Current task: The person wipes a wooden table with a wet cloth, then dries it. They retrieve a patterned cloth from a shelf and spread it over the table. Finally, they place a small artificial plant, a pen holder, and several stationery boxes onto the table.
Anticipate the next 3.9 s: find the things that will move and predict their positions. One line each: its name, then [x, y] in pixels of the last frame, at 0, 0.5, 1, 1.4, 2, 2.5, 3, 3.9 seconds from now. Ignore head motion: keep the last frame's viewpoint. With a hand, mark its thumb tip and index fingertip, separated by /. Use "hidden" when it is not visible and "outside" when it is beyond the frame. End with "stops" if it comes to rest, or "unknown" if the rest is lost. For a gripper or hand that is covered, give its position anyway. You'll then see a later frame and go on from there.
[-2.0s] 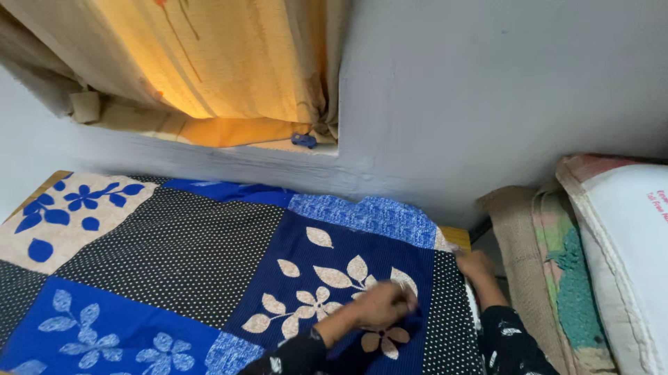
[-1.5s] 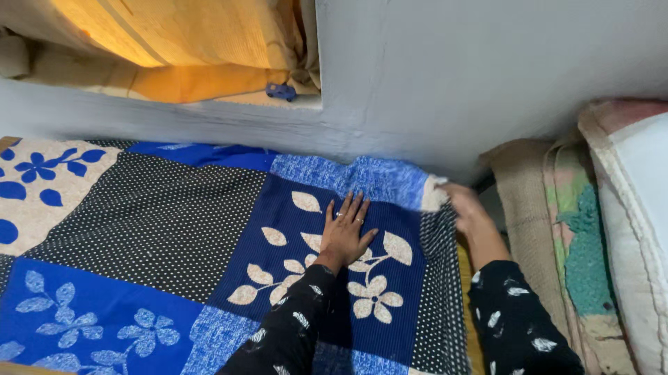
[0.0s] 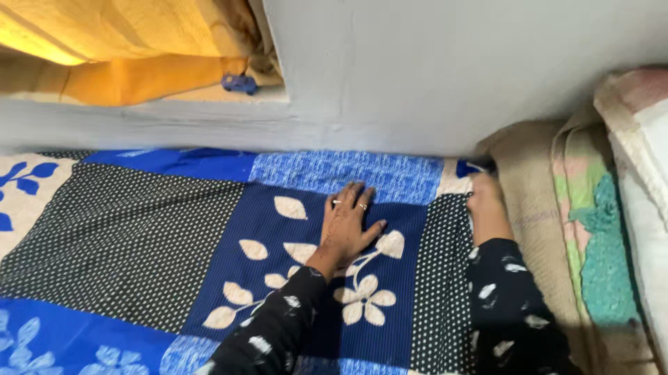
blue, black and beige patchwork cloth: [183, 279] [191, 284] [182, 268] [205, 271] [231, 232] [18, 248] [86, 248] [139, 172]
left hand: [383, 225]/[370, 189] [392, 237]/[378, 196] [308, 283]/[304, 239] [180, 294]/[172, 255] outside outside outside [28, 140]/[17, 135]
right hand: [476, 169]/[468, 169] [460, 224]/[490, 209] [445, 318]/[476, 291] [372, 342]/[408, 311] [44, 256]/[48, 227] outside outside [89, 148]/[112, 130]

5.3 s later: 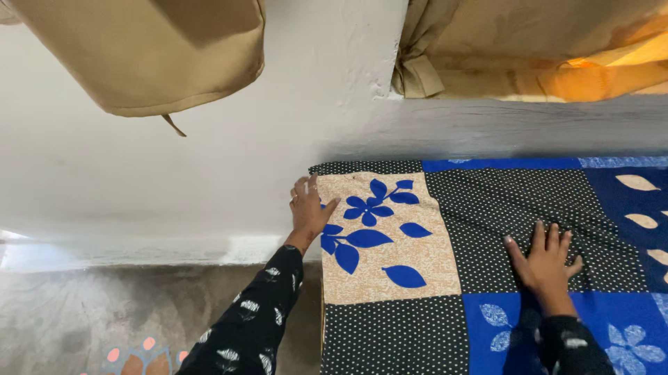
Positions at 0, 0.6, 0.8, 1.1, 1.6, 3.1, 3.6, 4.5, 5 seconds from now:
blue, black and beige patchwork cloth: [600, 255] [621, 264] [606, 238] [598, 246] [575, 247] [537, 258] [513, 232] [515, 234] [574, 250]
left hand: [339, 201]/[315, 175] [381, 194]/[367, 164] [396, 214]/[391, 179] [403, 215]/[394, 178] [396, 207]/[376, 175] [479, 198]/[466, 174] [635, 213]/[633, 185] outside outside
right hand: [501, 238]/[533, 216] [397, 344]/[396, 302] [459, 290]/[483, 249] [534, 289]/[552, 252] [643, 277]/[667, 251] outside outside outside outside

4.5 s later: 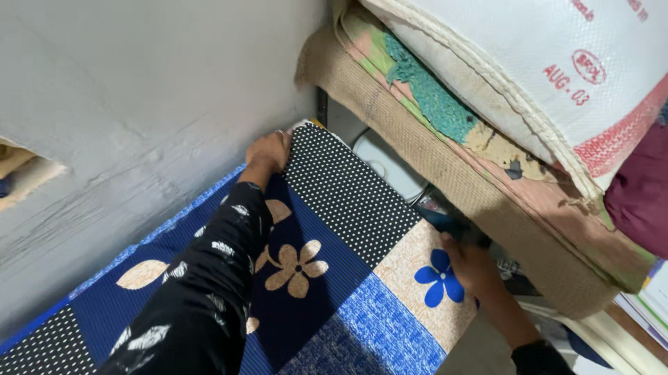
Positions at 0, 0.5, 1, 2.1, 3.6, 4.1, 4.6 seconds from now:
blue, black and beige patchwork cloth: [99, 365] outside outside outside outside outside outside
left hand: [289, 129]/[282, 139] [294, 202]/[276, 165] outside outside outside outside [192, 286]/[181, 257]
right hand: [447, 240]/[452, 258] [416, 286]/[434, 238] [255, 365]/[252, 307] outside outside [372, 339]/[397, 313] [351, 207]/[371, 201]

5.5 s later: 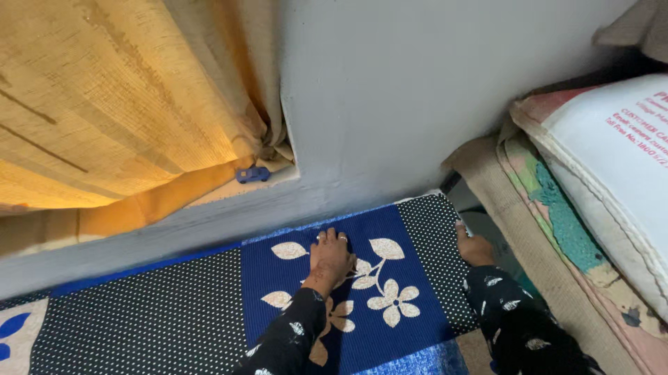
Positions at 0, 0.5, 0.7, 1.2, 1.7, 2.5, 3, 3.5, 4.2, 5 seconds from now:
blue, black and beige patchwork cloth: [219, 349] [214, 354] [211, 347] [248, 328] stops
left hand: [355, 258]/[341, 237] [351, 259]/[340, 242] [353, 266]/[344, 242] [386, 300]/[385, 264] outside outside outside outside outside outside
right hand: [457, 219]/[471, 241] [454, 219]/[468, 240] [452, 220]/[464, 240] [459, 308]/[477, 285] outside outside outside outside outside outside

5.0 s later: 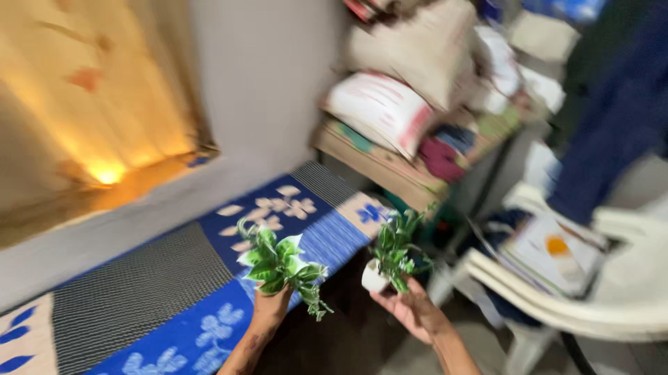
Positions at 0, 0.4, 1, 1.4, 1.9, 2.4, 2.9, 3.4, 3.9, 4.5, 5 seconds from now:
small dark green artificial plant in white pot: [395, 255] [318, 206] [308, 175] [309, 180] [313, 164] stops
small artificial plant with white-tipped leaves: [279, 266] [218, 248] [233, 224] [238, 222] [222, 222] [79, 292] outside outside outside outside outside
left hand: [292, 281]/[291, 276] [235, 262]/[236, 258] [240, 242]/[231, 236] [244, 243]/[232, 239] [229, 241]/[211, 235] [91, 306]/[78, 299] outside outside outside [24, 339]/[15, 339] [170, 305]/[166, 301]
right hand: [403, 292]/[385, 265] [334, 234]/[327, 231] [309, 196]/[313, 187] [311, 200]/[315, 193] [252, 229]/[245, 216] [109, 301]/[98, 294] [4, 370]/outside [46, 359]/[39, 340] [64, 350]/[61, 329] [84, 328]/[78, 319] [279, 318]/[278, 310]

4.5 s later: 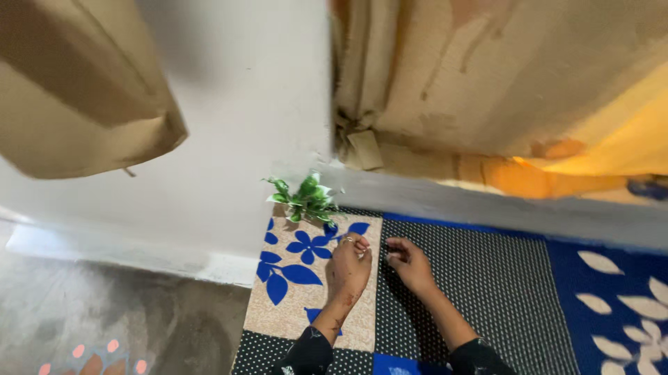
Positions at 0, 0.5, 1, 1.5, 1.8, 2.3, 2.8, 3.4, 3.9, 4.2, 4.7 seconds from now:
left hand: [369, 249]/[365, 245] [515, 353]/[518, 348] outside outside outside outside outside outside unknown
right hand: [392, 258]/[390, 242] outside outside outside outside outside outside outside unknown

